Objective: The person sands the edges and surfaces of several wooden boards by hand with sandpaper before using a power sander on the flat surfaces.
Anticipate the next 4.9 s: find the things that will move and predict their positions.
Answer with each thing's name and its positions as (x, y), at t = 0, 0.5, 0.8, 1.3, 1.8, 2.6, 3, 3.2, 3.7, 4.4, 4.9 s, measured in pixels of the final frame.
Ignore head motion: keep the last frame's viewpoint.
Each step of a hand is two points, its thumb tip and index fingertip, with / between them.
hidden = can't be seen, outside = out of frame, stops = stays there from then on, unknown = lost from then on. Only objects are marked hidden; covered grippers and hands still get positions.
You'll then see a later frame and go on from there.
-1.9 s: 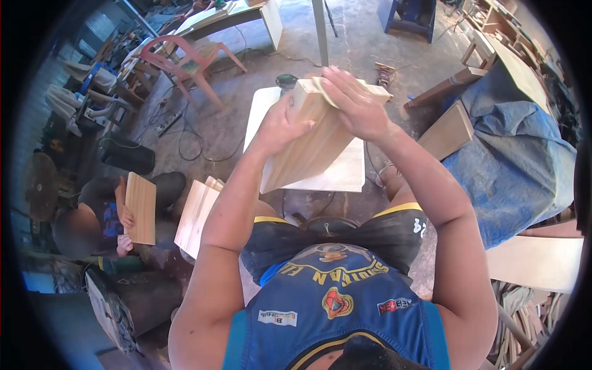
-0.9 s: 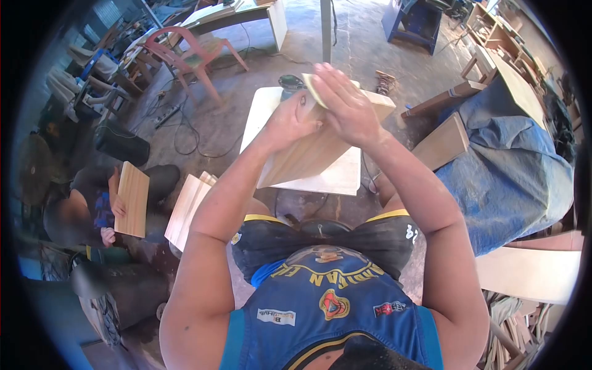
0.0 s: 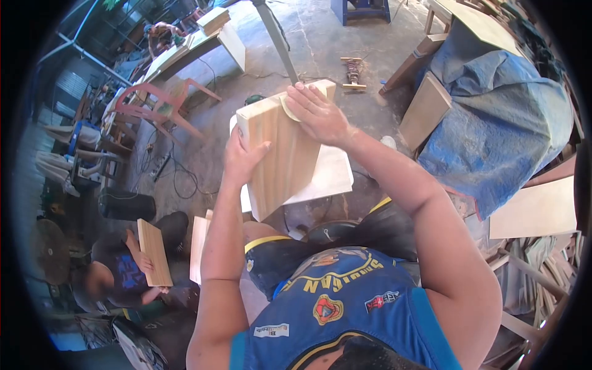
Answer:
thick laminated wooden board: (283, 150) (281, 150) (277, 150) (278, 148) (286, 163) (283, 166) (285, 165) (288, 162) (290, 161) (284, 163) (279, 154)
yellow sandpaper disc: (291, 106) (295, 92) (311, 92) (339, 75) hidden hidden hidden hidden hidden hidden hidden
left hand: (268, 143)/(252, 121) (263, 142)/(248, 123) (261, 145)/(245, 125) (256, 142)/(239, 122) (288, 128)/(267, 104) (279, 128)/(258, 110) (286, 123)/(264, 103) (288, 122)/(270, 105) (297, 122)/(270, 104) (287, 131)/(263, 106) (274, 138)/(254, 111)
right hand: (299, 116)/(286, 100) (299, 107)/(292, 85) (315, 101)/(300, 82) (345, 88)/(334, 64) (278, 117)/(256, 98) (276, 118)/(249, 100) (279, 111)/(254, 93) (287, 112)/(261, 94) (294, 111)/(268, 91) (289, 121)/(262, 101) (311, 138)/(271, 121)

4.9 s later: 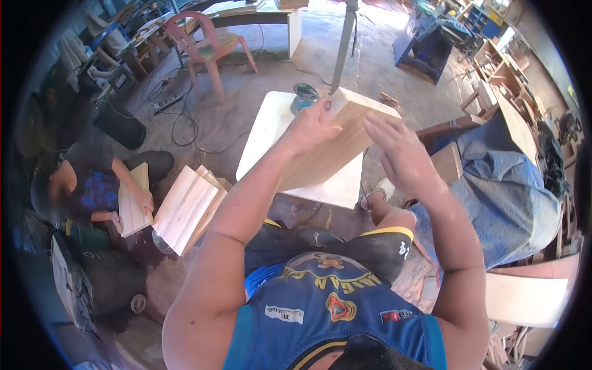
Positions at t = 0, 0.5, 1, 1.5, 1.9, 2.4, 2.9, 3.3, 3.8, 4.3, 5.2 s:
thick laminated wooden board: (335, 146) (334, 150) (334, 148) (334, 144) (323, 139) (311, 133) (336, 145) (347, 154) (345, 158) (342, 152) (354, 151)
yellow sandpaper disc: hidden hidden hidden hidden (371, 70) (370, 91) (346, 94) (323, 99) (332, 103) hidden hidden
left hand: (341, 130)/(331, 99) (338, 137)/(329, 103) (327, 141)/(322, 105) (323, 149)/(322, 109) (309, 135)/(307, 109) (272, 79)/(293, 86) (341, 138)/(324, 103) (351, 142)/(330, 105) (353, 142)/(334, 107) (364, 131)/(336, 100) (368, 136)/(339, 105)
right hand: (386, 148)/(367, 117) (360, 120)/(339, 91) (357, 114)/(322, 104) (341, 120)/(313, 109) (383, 90)/(368, 57) (375, 110)/(369, 80) (387, 126)/(385, 94) (347, 110)/(321, 93) (351, 127)/(330, 102) (361, 116)/(343, 91) (374, 102)/(352, 82)

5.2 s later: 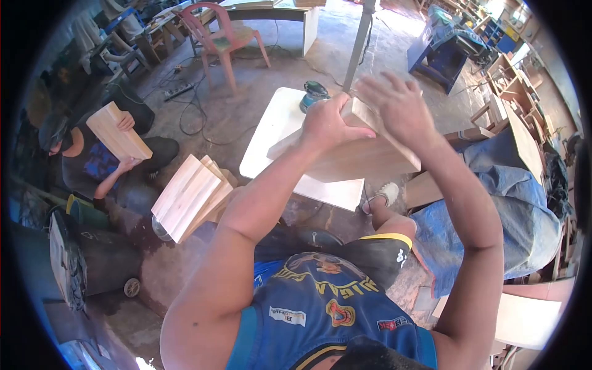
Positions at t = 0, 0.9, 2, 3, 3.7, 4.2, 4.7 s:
thick laminated wooden board: (359, 152) (353, 152) (300, 135) (310, 127) stops
yellow sandpaper disc: hidden (351, 117) (404, 146) (347, 109) (351, 109) (352, 110) (349, 115)
left hand: (373, 138)/(348, 104) (372, 136)/(345, 78) (243, 86)/(259, 89) (333, 83)/(319, 89) stops
right hand: (383, 104)/(362, 82) (372, 112)/(351, 102) (404, 160)/(409, 136) (347, 124)/(349, 102) (349, 126)/(352, 102) (352, 127)/(357, 107) (349, 132)/(355, 105)

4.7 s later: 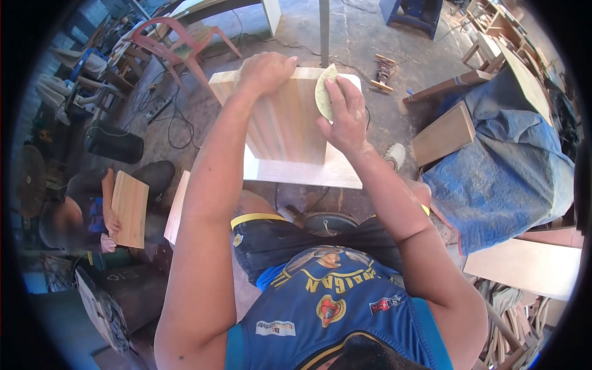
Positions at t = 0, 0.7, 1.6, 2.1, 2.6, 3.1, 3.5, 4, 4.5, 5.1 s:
thick laminated wooden board: (283, 117) (283, 117) (285, 117) (285, 117) (286, 118) (285, 118) (285, 120) (286, 121) (269, 137) (262, 154)
yellow sandpaper disc: (325, 92) (326, 94) (325, 77) (351, 73) (330, 73) (334, 80) (338, 83) (331, 69) (328, 113) (237, 137)
left hand: (296, 60)/(285, 70) (297, 57)/(288, 66) (297, 60)/(285, 71) (294, 59)/(285, 69) (294, 60)/(286, 70) (295, 60)/(285, 70) (294, 63)/(284, 74) (293, 67)/(282, 78) (207, 109)/(203, 108) (230, 153)/(215, 129)
right hand: (331, 111)/(328, 80) (331, 104)/(322, 81) (347, 98)/(321, 78) (368, 104)/(350, 70) (346, 103)/(333, 65) (349, 101)/(332, 76) (353, 113)/(341, 77) (346, 92)/(332, 61) (349, 131)/(327, 108) (248, 150)/(230, 132)

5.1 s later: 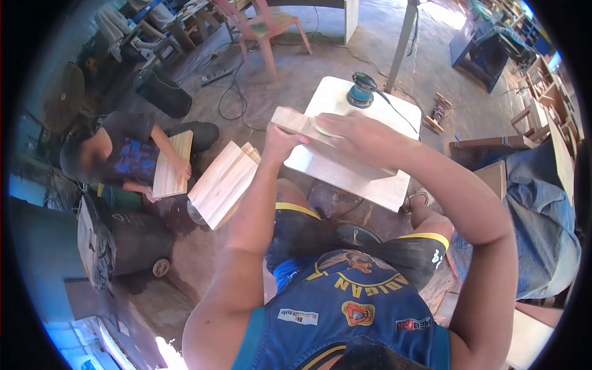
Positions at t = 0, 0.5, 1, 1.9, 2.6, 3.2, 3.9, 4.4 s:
thick laminated wooden board: (335, 151) (338, 148) (338, 148) (341, 143) (347, 134) stops
yellow sandpaper disc: (327, 128) (321, 119) (319, 122) (292, 96) (366, 111) (369, 100) (319, 83) (321, 88)
left hand: (308, 139)/(295, 113) (315, 134)/(305, 109) (314, 137)/(305, 114) (318, 125)/(312, 101) (325, 114)/(317, 93) (330, 106)/(321, 87) stops
right hand: (335, 142)/(320, 121) (332, 135)/(317, 112) (330, 138)/(311, 113) (302, 108)/(290, 93) (372, 122)/(357, 103) (367, 109)/(355, 90) (323, 92)/(314, 77) (328, 99)/(315, 81)

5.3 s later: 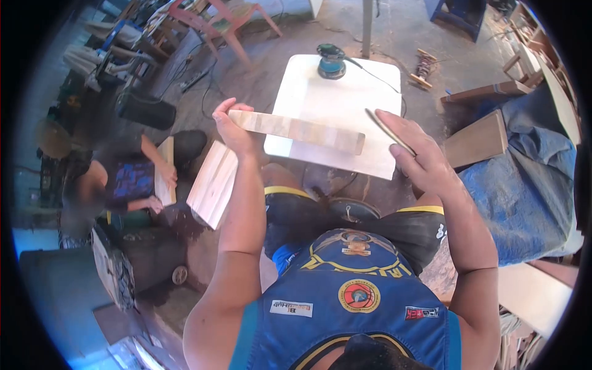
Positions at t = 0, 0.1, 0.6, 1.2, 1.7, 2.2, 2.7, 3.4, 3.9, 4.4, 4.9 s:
thick laminated wooden board: (298, 132) (299, 142) (279, 157) (283, 143) (302, 127) (308, 153) (318, 153) (315, 150) (291, 164) (276, 174) (270, 173)
yellow sandpaper disc: (388, 132) (352, 147) (268, 147) (233, 125) (429, 170) (357, 165) (353, 161) (357, 146) (348, 174) (218, 149) (227, 150)
left hand: (212, 114)/(234, 100) (206, 132)/(227, 108) (207, 157)/(203, 127) (213, 137)/(205, 109) (224, 104)/(232, 93) (263, 141)/(274, 141) (305, 154)/(308, 153) (309, 150)/(312, 147) (263, 160)/(300, 153) (280, 183)/(280, 171) (269, 175)/(266, 165)
right hand: (395, 150)/(382, 114) (364, 162)/(344, 127) (278, 159)/(255, 139) (250, 134)/(231, 117) (436, 189)/(429, 155) (364, 185)/(358, 154) (356, 177)/(349, 156) (363, 159)/(354, 137) (361, 181)/(340, 160) (239, 145)/(213, 145) (250, 147)/(225, 146)

